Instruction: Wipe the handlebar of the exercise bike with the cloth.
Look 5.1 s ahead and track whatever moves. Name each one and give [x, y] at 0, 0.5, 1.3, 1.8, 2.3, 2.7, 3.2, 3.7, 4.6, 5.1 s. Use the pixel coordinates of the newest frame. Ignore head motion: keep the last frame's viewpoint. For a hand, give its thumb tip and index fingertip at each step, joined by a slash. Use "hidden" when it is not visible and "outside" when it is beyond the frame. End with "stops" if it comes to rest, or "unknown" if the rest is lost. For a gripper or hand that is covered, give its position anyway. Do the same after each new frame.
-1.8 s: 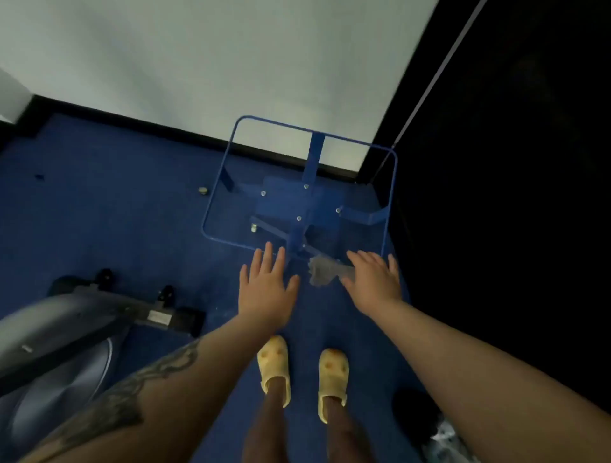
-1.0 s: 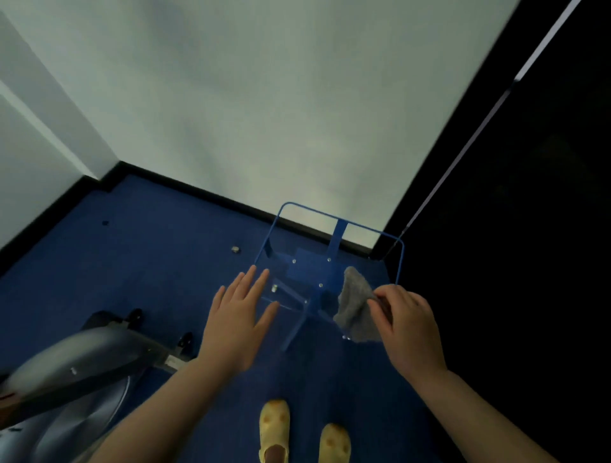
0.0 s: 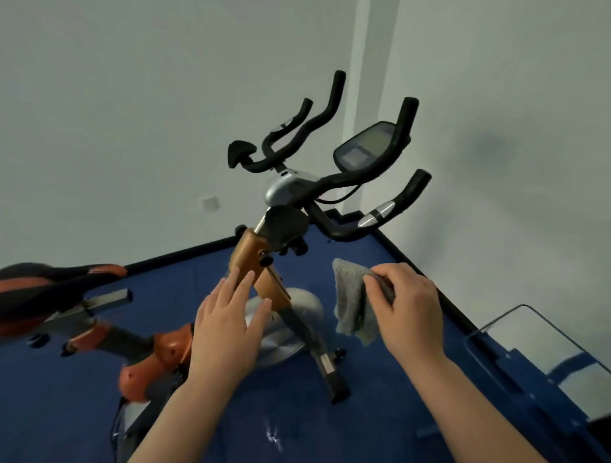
grey cleaning cloth: [356, 299] [299, 267] [288, 212] [292, 209] [292, 214] [291, 215] [283, 213] [292, 222] [288, 221] [284, 230]
left hand: [267, 299]/[252, 266] [244, 256]/[241, 224] [258, 217]/[270, 205] [262, 218]/[274, 202] [264, 216]/[269, 205] [261, 217]/[270, 207] [260, 217]/[269, 209] stops
right hand: [370, 278]/[371, 278] [311, 250]/[314, 252] [276, 222]/[289, 207] [286, 216]/[291, 211] [281, 227]/[285, 226] [272, 234]/[275, 232] [266, 221]/[270, 221] [266, 236]/[269, 239] [259, 228]/[261, 230] [269, 237]/[269, 238]

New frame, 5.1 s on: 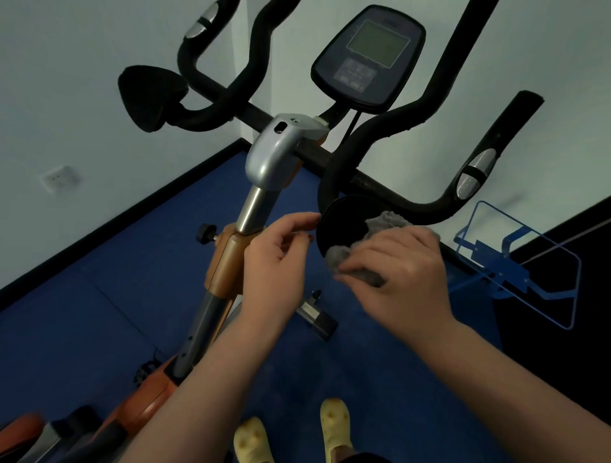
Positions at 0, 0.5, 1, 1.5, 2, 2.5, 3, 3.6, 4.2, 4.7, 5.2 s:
grey cleaning cloth: [372, 244] [376, 256] [371, 214] [411, 246] [385, 189] [372, 181] [397, 201] [439, 202] [474, 166] [499, 140] [477, 164]
left hand: [300, 232]/[318, 216] [313, 227]/[332, 215] [326, 228]/[329, 214] [342, 211]/[340, 194] [349, 205]/[332, 185] [348, 178]/[340, 153] [342, 180]/[343, 161] [426, 163]/[436, 150] [443, 176]/[444, 180] [451, 176]/[459, 178] [447, 172]/[453, 177]
right hand: [342, 262]/[348, 266] [362, 232]/[367, 228] [352, 188]/[352, 174] [404, 211]/[404, 199] [375, 194]/[375, 177] [365, 184]/[363, 185] [392, 189]/[389, 198] [444, 188]/[437, 178] [483, 146]/[469, 145] [507, 93]/[506, 105] [504, 148]/[516, 132]

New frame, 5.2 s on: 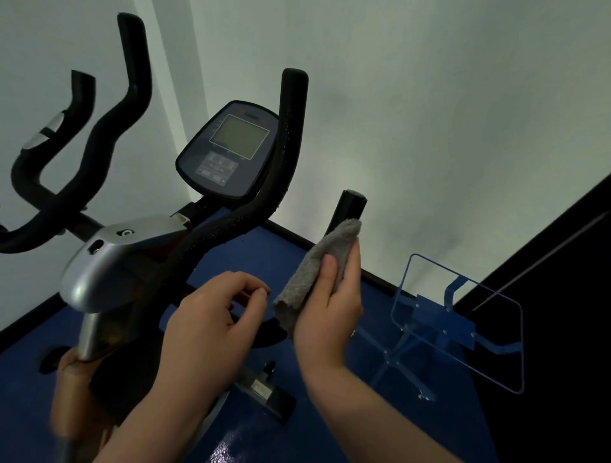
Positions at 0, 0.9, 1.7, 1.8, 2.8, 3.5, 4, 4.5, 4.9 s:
grey cleaning cloth: [313, 269] [220, 340] [220, 327] [242, 341] [326, 216] [281, 301] [220, 321] [191, 306] [201, 291]
left hand: [262, 293]/[272, 297] [146, 326]/[140, 307] [154, 322]/[154, 299] [198, 304]/[199, 279] [247, 288]/[247, 278] [156, 326]/[168, 306] [131, 330]/[127, 313] [131, 330]/[132, 314] [129, 356]/[90, 322]
right hand: [332, 254]/[353, 229] [206, 328]/[224, 304] [217, 337]/[225, 290] [241, 335]/[251, 310] [350, 177]/[342, 188] [259, 325]/[269, 302] [231, 336]/[251, 329] [176, 298]/[189, 285] [191, 275]/[186, 256]

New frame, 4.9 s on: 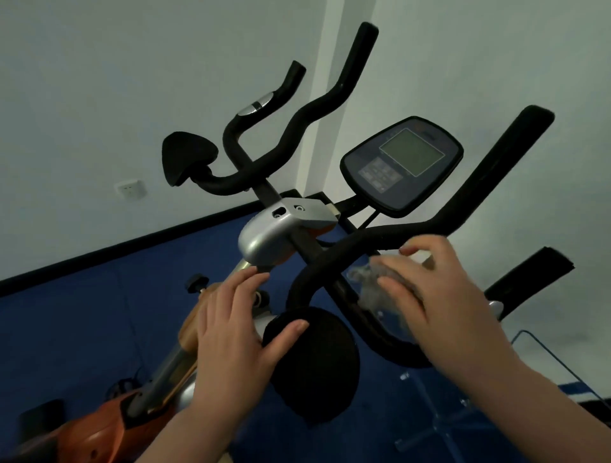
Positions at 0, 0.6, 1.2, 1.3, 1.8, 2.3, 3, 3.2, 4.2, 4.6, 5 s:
grey cleaning cloth: [380, 291] [331, 251] [321, 268] [366, 237] [423, 229] [404, 239] [417, 242] [501, 205] [484, 189] [558, 138] [509, 195]
left hand: [301, 319]/[271, 276] [309, 301]/[296, 293] [310, 303]/[297, 290] [312, 304]/[304, 284] [337, 292]/[339, 258] [367, 265]/[365, 230] [352, 263]/[352, 240] [352, 262]/[352, 241] [434, 228]/[442, 212] stops
right hand: [381, 274]/[371, 253] [340, 250]/[329, 232] [331, 261]/[321, 253] [373, 226]/[367, 213] [425, 216]/[422, 198] [408, 240]/[401, 226] [414, 238]/[413, 221] [492, 187]/[493, 165] [489, 182]/[475, 171] [554, 112]/[546, 101] [511, 167]/[522, 190]

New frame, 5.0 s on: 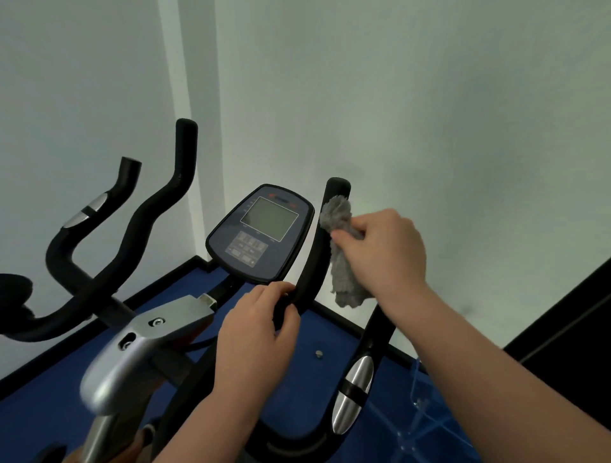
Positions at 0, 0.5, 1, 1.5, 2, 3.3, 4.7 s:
grey cleaning cloth: [344, 252] [313, 230] [254, 348] [206, 355] [174, 397] [200, 366] [248, 326]
left hand: [293, 303]/[297, 285] [252, 347]/[242, 307] [194, 405]/[196, 365] [140, 424]/[141, 406] [131, 431]/[144, 416] [146, 452]/[166, 441] [200, 414]/[200, 363]
right hand: [336, 229]/[351, 244] [320, 225]/[315, 218] [247, 313]/[237, 297] [205, 359]/[198, 342] [159, 418]/[156, 406] [167, 379]/[163, 365] [258, 321]/[248, 306]

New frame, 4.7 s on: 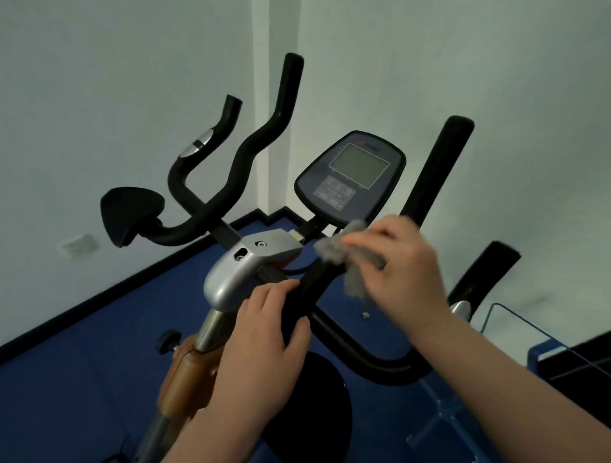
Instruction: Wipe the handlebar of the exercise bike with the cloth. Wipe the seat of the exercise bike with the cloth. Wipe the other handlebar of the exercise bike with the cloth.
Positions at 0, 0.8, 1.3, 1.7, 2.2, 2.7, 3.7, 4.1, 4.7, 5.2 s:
grey cleaning cloth: [349, 256] [299, 344] outside hidden hidden hidden outside outside outside [83, 213]
left hand: [311, 318]/[310, 277] [232, 352]/[243, 346] unknown
right hand: [358, 252]/[351, 237] [285, 335]/[285, 306] outside unknown

